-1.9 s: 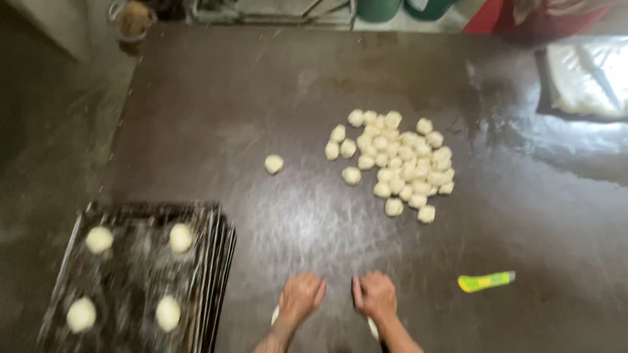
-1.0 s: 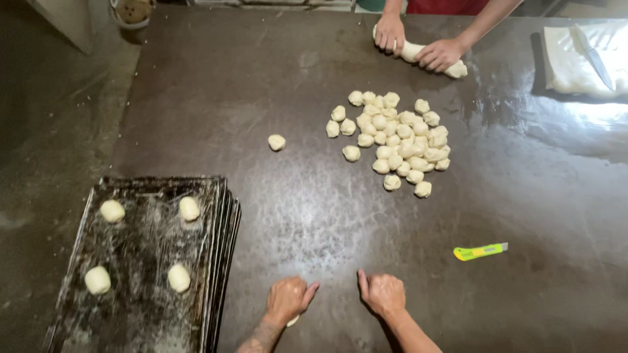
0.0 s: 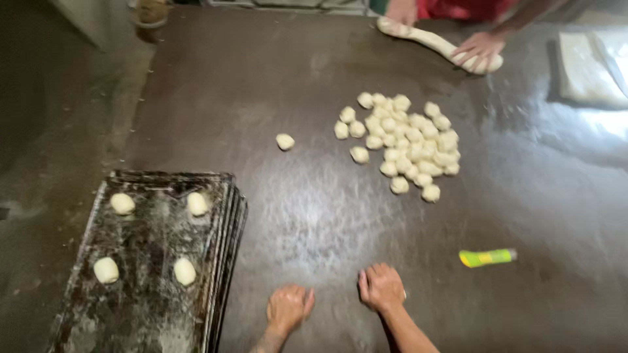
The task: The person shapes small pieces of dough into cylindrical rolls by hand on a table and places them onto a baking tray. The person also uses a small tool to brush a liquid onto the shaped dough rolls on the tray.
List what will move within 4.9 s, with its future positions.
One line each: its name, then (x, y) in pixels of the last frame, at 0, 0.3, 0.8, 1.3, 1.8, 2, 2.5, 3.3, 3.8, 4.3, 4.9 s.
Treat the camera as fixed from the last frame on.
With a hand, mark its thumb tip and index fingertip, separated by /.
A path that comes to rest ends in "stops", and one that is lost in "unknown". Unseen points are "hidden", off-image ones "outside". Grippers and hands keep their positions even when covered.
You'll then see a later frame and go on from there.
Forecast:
small pale dough piece: hidden hidden (275, 341) (286, 289) (275, 288) (276, 279) (277, 291) (282, 281) (285, 275) (287, 289) (285, 294)
small pale dough piece: (398, 292) (396, 304) (391, 326) (388, 278) (393, 277) (397, 257) (383, 289) hidden hidden hidden (377, 296)
left hand: (314, 291)/(302, 297) (314, 291)/(301, 296) (301, 348)/(294, 317) (320, 270)/(309, 239) (302, 267)/(285, 238) (298, 250)/(287, 225) (279, 304)/(275, 289) (312, 264)/(297, 239) (300, 271)/(288, 248) (310, 283)/(298, 257) (302, 297)/(287, 271)
right hand: (361, 270)/(368, 274) (370, 267)/(375, 275) (364, 341)/(374, 309) (351, 253)/(368, 227) (373, 263)/(385, 237) (388, 228)/(405, 207) (381, 298)/(387, 285) (353, 261)/(366, 238) (376, 258)/(387, 243) (363, 277)/(378, 258) (370, 299)/(390, 280)

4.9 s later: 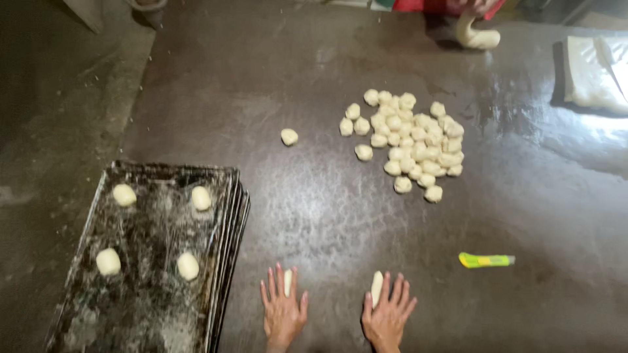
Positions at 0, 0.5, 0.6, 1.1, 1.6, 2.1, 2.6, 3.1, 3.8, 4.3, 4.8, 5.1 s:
small pale dough piece: (286, 291) (282, 302) (284, 303) (285, 294) (291, 287) (289, 291) (286, 295) (281, 313) (286, 329) (285, 321) stops
small pale dough piece: (377, 292) (378, 289) (378, 288) (379, 284) (377, 289) (378, 297) (379, 304) (382, 320) (383, 335) hidden hidden hidden
left hand: (303, 293)/(287, 268) (319, 275)/(306, 246) (319, 274)/(307, 246) (309, 286)/(297, 263) (312, 296)/(300, 267) (305, 277)/(298, 259) (310, 258)/(298, 263) (307, 272)/(292, 276) (308, 285)/(293, 288) (305, 290)/(291, 292) (308, 304)/(296, 301) (309, 303)/(299, 298)
right hand: (370, 295)/(389, 276) (355, 266)/(368, 243) (357, 268)/(371, 246) (375, 277)/(387, 259) (367, 291)/(388, 269) (368, 278)/(370, 259) (361, 259)/(367, 262) (359, 278)/(366, 282) (365, 299)/(369, 299) (367, 296)/(373, 299) (372, 305)/(378, 308) (374, 311)/(382, 310)

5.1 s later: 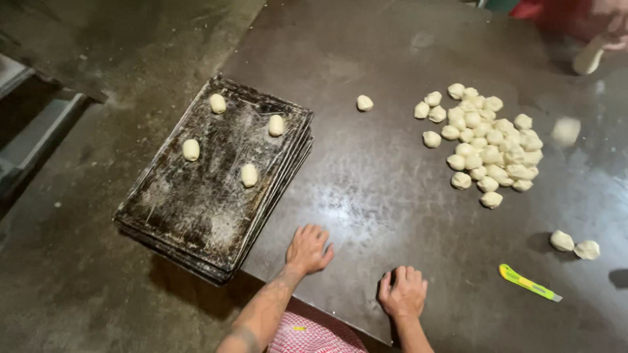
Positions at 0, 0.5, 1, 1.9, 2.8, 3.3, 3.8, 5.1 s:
small pale dough piece: (312, 244) (316, 241) (170, 180) (170, 189) stops
small pale dough piece: hidden (398, 275) (245, 226) (233, 207) stops
small pale dough piece: (455, 162) (455, 162) (455, 162) (455, 162) (445, 206) (329, 229) (337, 213) hidden
small pale dough piece: (461, 180) (461, 180) (461, 180) (461, 180) (457, 214) (411, 265) (425, 251) hidden
left hand: (331, 245)/(323, 238) (315, 247)/(319, 232) (180, 184)/(170, 175) (301, 200)/(301, 178) (433, 218)/(426, 214) (326, 237)/(326, 224) (340, 218)/(336, 206) (341, 229)/(327, 231)
right hand: (388, 274)/(395, 275) (398, 282)/(400, 263) (248, 245)/(236, 218) (412, 245)/(429, 232) (429, 231)/(450, 216) (397, 268)/(407, 261) (416, 260)/(425, 253) (394, 246)/(400, 261)

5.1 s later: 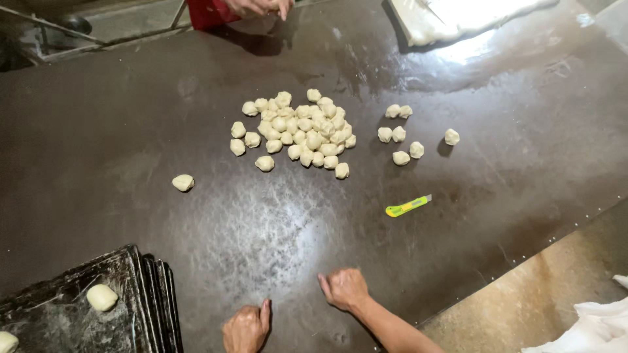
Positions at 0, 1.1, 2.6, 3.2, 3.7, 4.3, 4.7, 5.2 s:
small pale dough piece: hidden (245, 333) (256, 311) hidden hidden (263, 301) (261, 305) (258, 311)
small pale dough piece: hidden (345, 286) (345, 282) hidden hidden (331, 271) (334, 277) (336, 281)
left hand: (267, 302)/(257, 317) (278, 316)/(260, 286) (270, 324)/(256, 313) (284, 278)/(258, 255) (279, 275)/(257, 256) (287, 299)/(264, 280) (285, 311)/(266, 288) (288, 294)/(265, 271)
right hand: (321, 273)/(335, 280) (315, 290)/(317, 259) (348, 298)/(350, 278) (302, 261)/(306, 233) (311, 257)/(311, 234) (326, 276)/(333, 249) (333, 286)/(339, 256) (315, 275)/(318, 247)

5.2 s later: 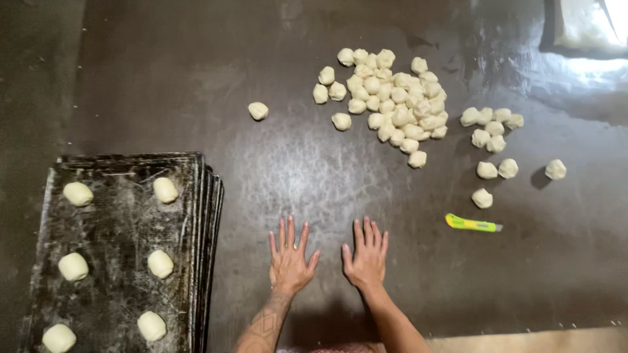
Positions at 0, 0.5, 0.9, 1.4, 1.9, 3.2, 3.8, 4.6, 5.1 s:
small pale dough piece: (289, 258) (290, 262) (290, 264) (285, 253) (287, 277) hidden hidden hidden (249, 339)
small pale dough piece: (368, 261) (369, 265) (368, 267) (373, 278) (379, 286) hidden hidden hidden (387, 293)
left hand: (317, 254)/(303, 226) (305, 263)/(290, 237) (309, 275)/(299, 246) (301, 237)/(292, 240) (312, 236)/(295, 238) (307, 250)/(290, 255) (309, 262)/(297, 263) (316, 265)/(305, 261) (256, 334)/(251, 309)
right hand: (347, 248)/(360, 224) (366, 265)/(380, 240) (361, 278)/(382, 254) (360, 240)/(368, 248) (358, 243)/(366, 246) (363, 254)/(369, 260) (362, 273)/(368, 270) (362, 269)/(370, 269) (380, 299)/(386, 282)

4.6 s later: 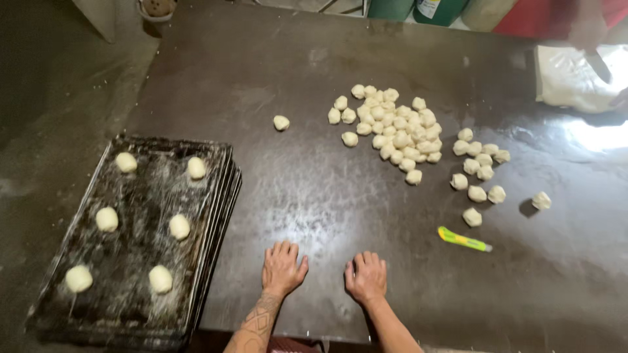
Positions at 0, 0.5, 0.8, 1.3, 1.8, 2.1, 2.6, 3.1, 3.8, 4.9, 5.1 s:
small pale dough piece: hidden (230, 307) (85, 222) (117, 226) (109, 228) (118, 217) (183, 192) stops
small pale dough piece: hidden (370, 292) (318, 293) (193, 228) (154, 172) stops
small pale dough piece: (387, 151) (387, 151) (387, 151) (387, 151) (387, 151) (387, 151) (387, 151) (386, 143) hidden (283, 239) (281, 235)
small pale dough piece: (396, 157) (396, 157) (396, 157) (396, 157) (396, 157) (396, 157) (396, 157) (396, 148) hidden (340, 250) (365, 237)
left hand: (305, 259)/(295, 254) (244, 306)/(242, 286) (120, 223)/(109, 214) (159, 235)/(149, 211) (150, 241)/(139, 216) (158, 230)/(140, 204) (367, 213)/(370, 192) (389, 150)/(388, 146) (298, 235)/(292, 234) (294, 218)/(290, 210) (284, 238)/(279, 227)
right hand: (347, 266)/(354, 266) (363, 295)/(369, 281) (310, 304)/(325, 280) (189, 236)/(182, 210) (165, 206)/(161, 176) (333, 250)/(346, 232) (384, 231)/(397, 215) (387, 235)/(402, 219) (451, 321)/(441, 324) (336, 259)/(337, 243) (361, 247)/(366, 235)

